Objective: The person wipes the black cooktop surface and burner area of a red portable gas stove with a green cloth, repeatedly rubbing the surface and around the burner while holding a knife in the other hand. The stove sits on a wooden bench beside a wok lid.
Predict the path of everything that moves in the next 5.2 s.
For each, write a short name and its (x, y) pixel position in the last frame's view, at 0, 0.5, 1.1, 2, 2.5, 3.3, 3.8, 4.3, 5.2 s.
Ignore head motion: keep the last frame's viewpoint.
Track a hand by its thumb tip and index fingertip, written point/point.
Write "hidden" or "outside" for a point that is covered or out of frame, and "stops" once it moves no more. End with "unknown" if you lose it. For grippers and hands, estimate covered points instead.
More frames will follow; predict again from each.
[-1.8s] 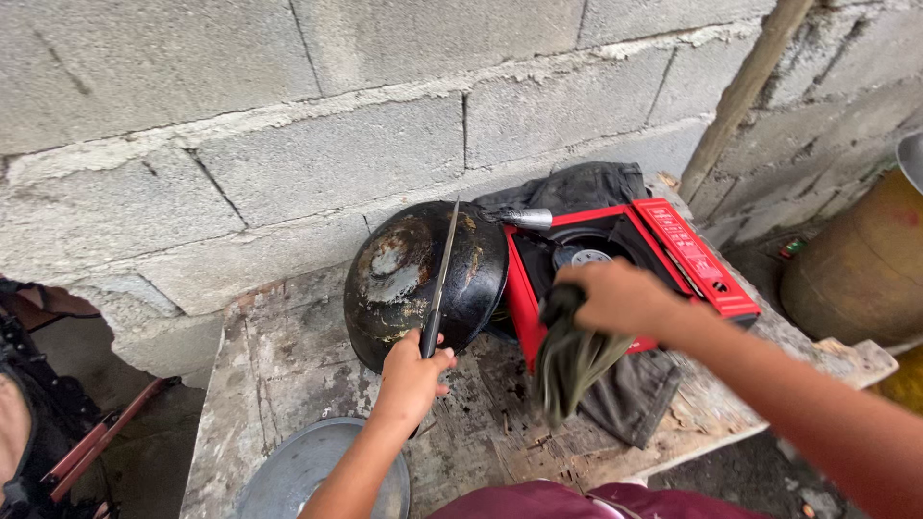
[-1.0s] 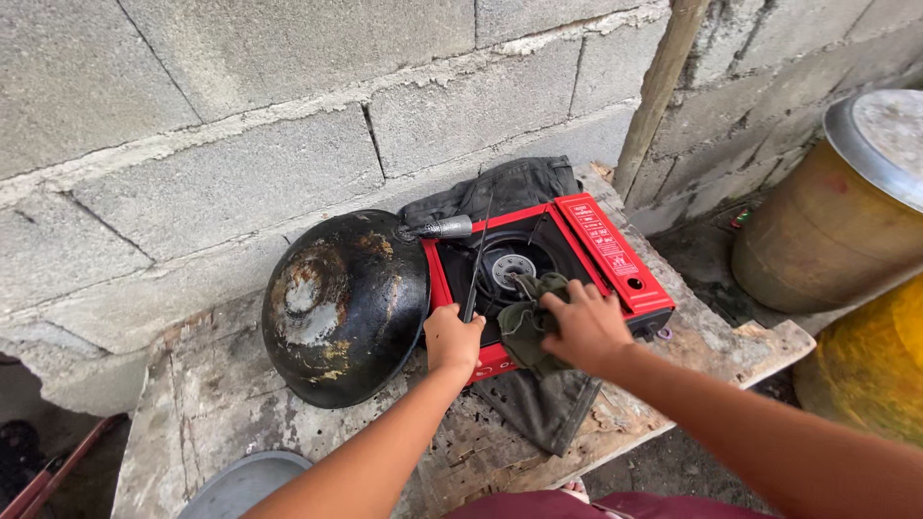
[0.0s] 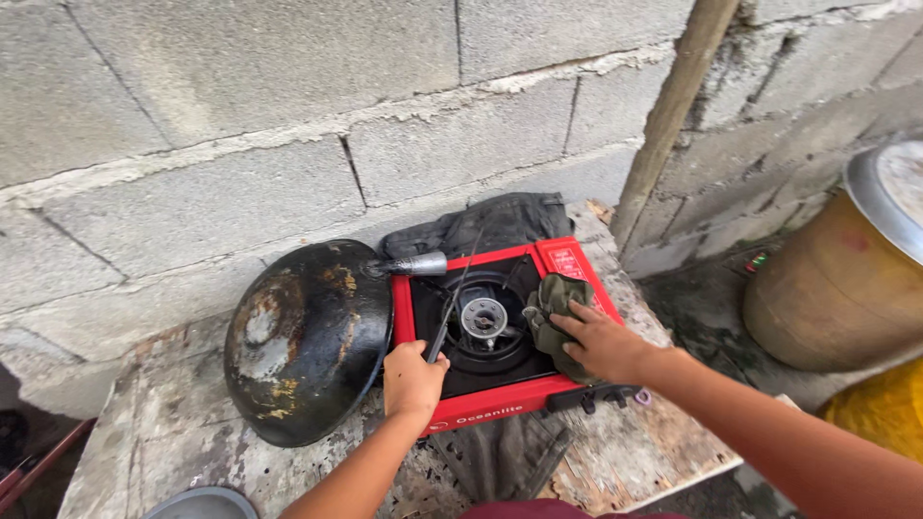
dark green cloth: (562, 323) (550, 310) (545, 298) (550, 306) (559, 318) (576, 332) (550, 279) (593, 356) (503, 378)
right hand: (567, 348)/(556, 314) (569, 341)/(545, 314) (571, 322)/(546, 302) (581, 348)/(546, 316) (590, 358)/(560, 332) (599, 371)/(584, 339) (551, 295)/(546, 257) (603, 373)/(602, 346) (517, 424)/(500, 373)

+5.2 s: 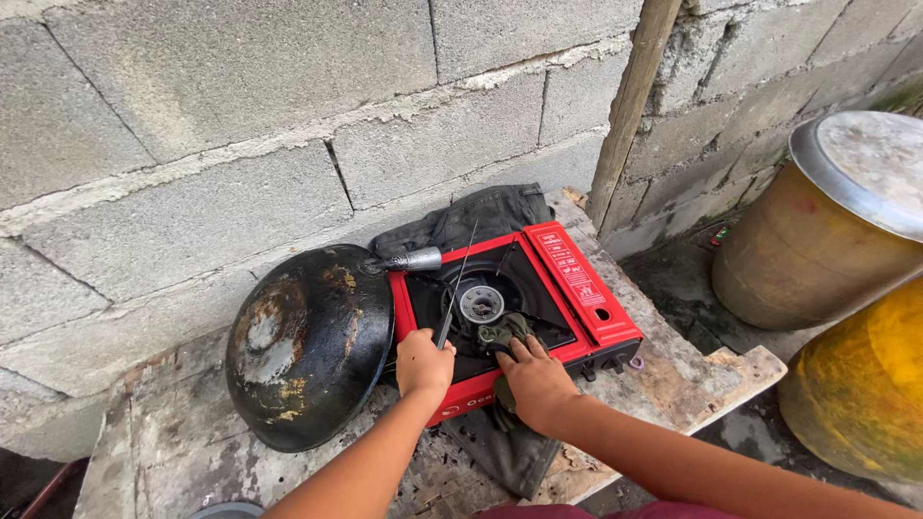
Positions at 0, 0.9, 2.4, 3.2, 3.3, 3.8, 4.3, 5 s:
dark green cloth: (505, 355) (469, 371) (498, 389) (540, 368) (554, 368) (515, 378) (492, 379) (494, 377)
left hand: (449, 345)/(440, 348) (440, 352)/(436, 348) (441, 363)/(435, 356) stops
right hand: (523, 396)/(502, 351) (515, 420)/(460, 384) (549, 409)/(493, 396) (590, 372)/(537, 366) (590, 373)/(546, 362) (548, 377)/(503, 362) (512, 390)/(471, 368) (536, 401)/(481, 383)

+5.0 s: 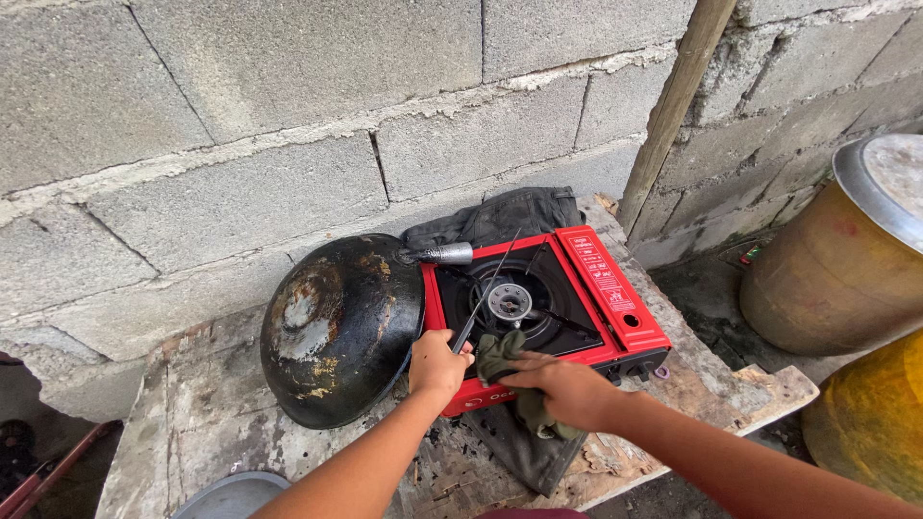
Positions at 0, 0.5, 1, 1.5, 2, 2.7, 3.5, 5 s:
dark green cloth: (516, 375) (511, 371) (574, 370) (513, 387) (530, 388) (569, 372) (552, 373) (522, 359)
right hand: (558, 402)/(503, 380) (550, 408)/(501, 386) (614, 374)/(571, 369) (545, 392)/(501, 394) (548, 392)/(523, 392) (599, 376)/(563, 378) (587, 380)/(551, 382) (548, 386)/(518, 366)

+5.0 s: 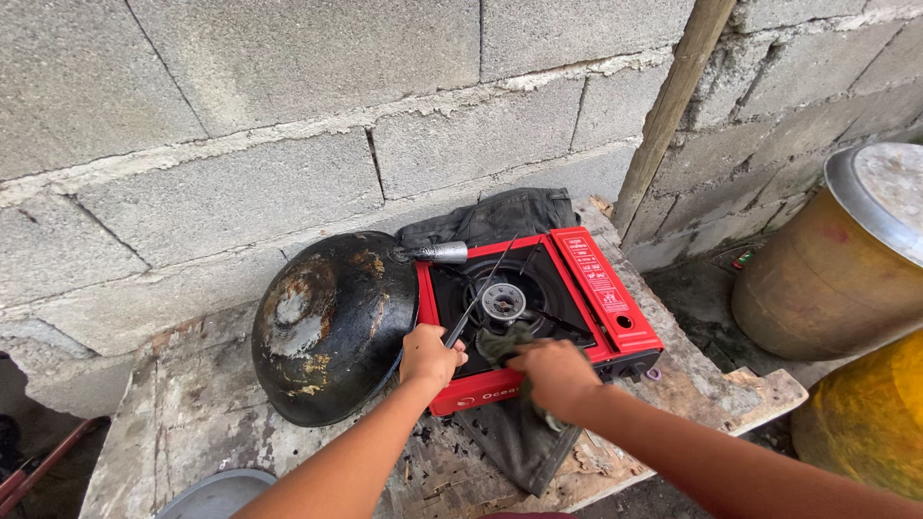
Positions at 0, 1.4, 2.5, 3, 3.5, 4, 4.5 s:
dark green cloth: (516, 358) (488, 359) (444, 402) (416, 369) (447, 370) (459, 356) (460, 334)
black-handled knife: (477, 298) (480, 300) (398, 306) (357, 325) (357, 322) (346, 315) (354, 306)
left hand: (463, 356)/(459, 354) (461, 356)/(460, 352) (390, 362)/(379, 353) (339, 397)/(335, 382) (340, 393)/(335, 381) (331, 386)/(329, 374) (339, 381)/(336, 371)
right hand: (542, 384)/(512, 364) (507, 417)/(474, 380) (462, 416)/(449, 406) (425, 361)/(426, 315) (445, 331)/(437, 305) (457, 332)/(453, 298) (458, 299)/(451, 271)

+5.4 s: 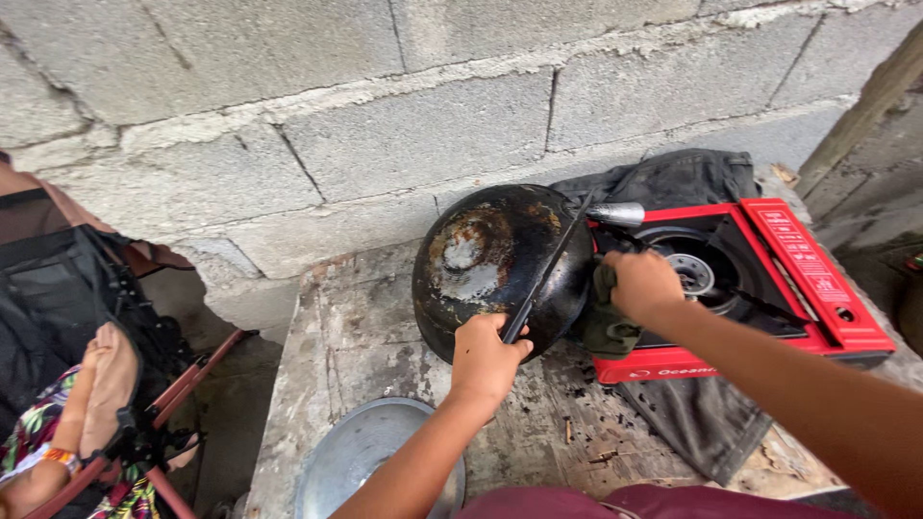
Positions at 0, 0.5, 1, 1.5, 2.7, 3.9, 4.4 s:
dark green cloth: (609, 311) (606, 313) (598, 317) (606, 313) (716, 360) (742, 349) (707, 368)
black-handled knife: (545, 271) (552, 270) (561, 264) (566, 270) (585, 267) (657, 258) (658, 267)
left hand: (530, 342)/(523, 331) (542, 336)/(536, 331) (554, 328)/(549, 321) (558, 342)/(551, 333) (565, 353)/(558, 344) (639, 326)/(627, 317) (632, 319)/(628, 313)
right hand: (623, 287)/(608, 264) (613, 271)/(596, 253) (623, 304)/(609, 287) (608, 276)/(600, 253) (733, 374)/(718, 325) (774, 380)/(739, 329) (745, 393)/(709, 348)

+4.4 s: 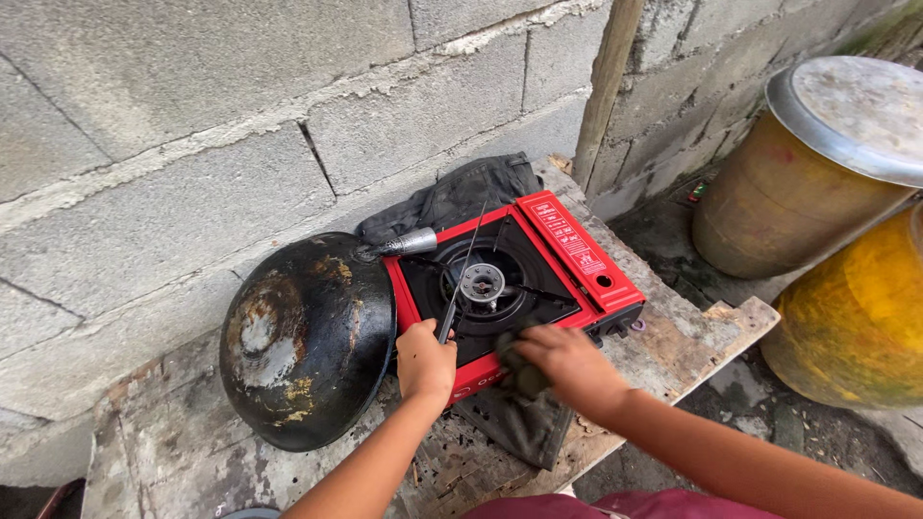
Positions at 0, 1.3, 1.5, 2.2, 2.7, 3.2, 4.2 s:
dark green cloth: (522, 363) (613, 318) (587, 285) (548, 266) (552, 276) (546, 259) (549, 257)
red hinged canister cover of the gas stove: (577, 249) (610, 236) (608, 217) stops
right hand: (557, 375)/(519, 344) (623, 317)/(620, 284) (597, 289)/(593, 243) (532, 243)/(517, 228) (566, 284)/(550, 266) (560, 257)/(539, 243) (564, 252)/(536, 248)

